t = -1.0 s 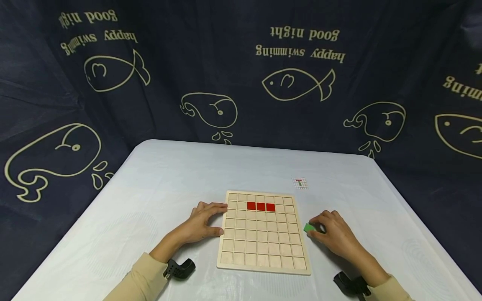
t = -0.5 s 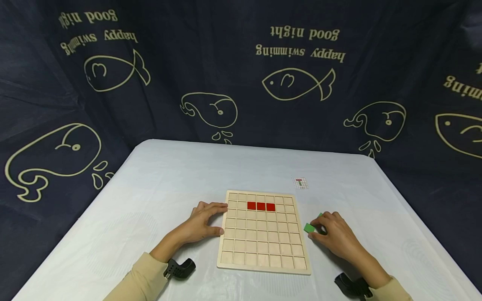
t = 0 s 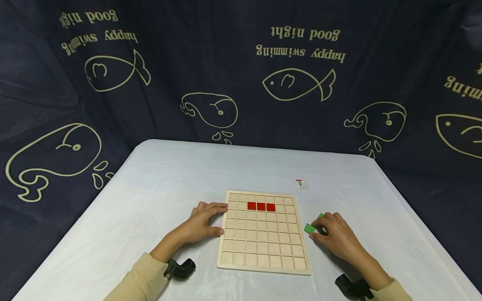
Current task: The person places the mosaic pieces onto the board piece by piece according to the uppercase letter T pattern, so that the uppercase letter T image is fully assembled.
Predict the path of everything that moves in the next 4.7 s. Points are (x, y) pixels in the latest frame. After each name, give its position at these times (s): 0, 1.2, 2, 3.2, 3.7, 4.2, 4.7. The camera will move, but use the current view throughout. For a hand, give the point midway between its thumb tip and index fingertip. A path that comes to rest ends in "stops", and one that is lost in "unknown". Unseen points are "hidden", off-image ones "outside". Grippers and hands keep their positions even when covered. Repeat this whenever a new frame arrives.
green square mosaic tile: (310, 228) (307, 223) (289, 215) (271, 212) (265, 212) (262, 213) (262, 214)
right hand: (313, 233) (310, 225) (292, 217) (273, 214) (267, 214) (264, 215) (263, 216)

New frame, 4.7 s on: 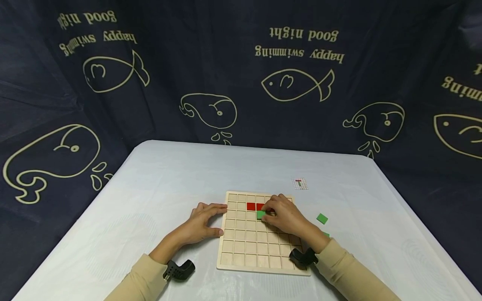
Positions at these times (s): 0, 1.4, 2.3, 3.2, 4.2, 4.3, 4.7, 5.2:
right hand: (263, 217) (262, 218) (268, 214) (290, 213) (313, 218) (315, 218) (320, 220) (325, 222)

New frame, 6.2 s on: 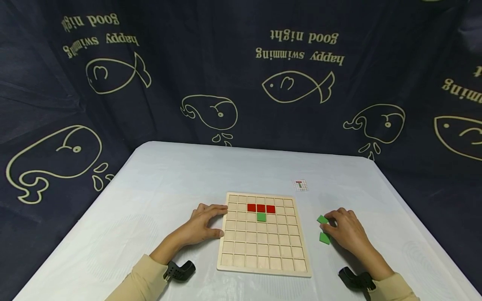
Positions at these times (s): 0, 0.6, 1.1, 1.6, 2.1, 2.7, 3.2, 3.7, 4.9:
green square mosaic tile: (322, 220) (322, 220) (316, 219) (305, 216) (293, 214) (281, 215) (271, 217) (265, 221) (262, 226)
right hand: (326, 225) (326, 224) (321, 221) (308, 218) (296, 217) (283, 218) (273, 220) (267, 223) (263, 229)

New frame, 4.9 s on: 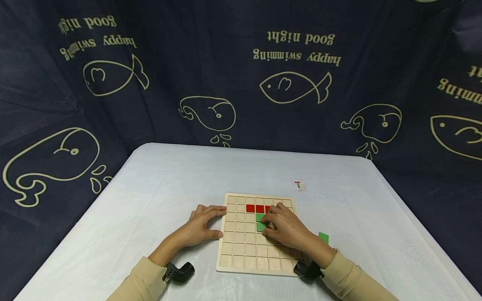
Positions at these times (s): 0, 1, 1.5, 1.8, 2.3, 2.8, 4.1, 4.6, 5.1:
right hand: (262, 230) (263, 229) (269, 224) (275, 223) (287, 223) (296, 224) (317, 236) (322, 240) (325, 242)

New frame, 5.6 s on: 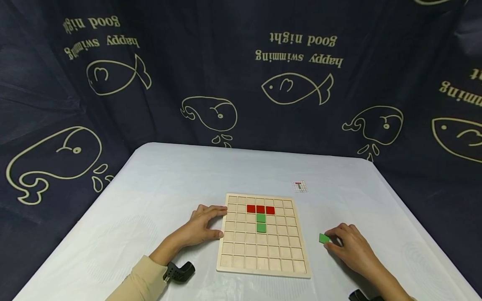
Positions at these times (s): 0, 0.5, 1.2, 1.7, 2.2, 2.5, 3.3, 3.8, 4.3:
green square mosaic tile: (324, 238) (319, 237) (304, 233) (290, 234) (276, 235) (270, 236) (262, 237) (262, 237) hidden
right hand: (328, 243) (323, 240) (307, 237) (292, 237) (279, 238) (272, 238) (264, 239) (264, 239) unknown

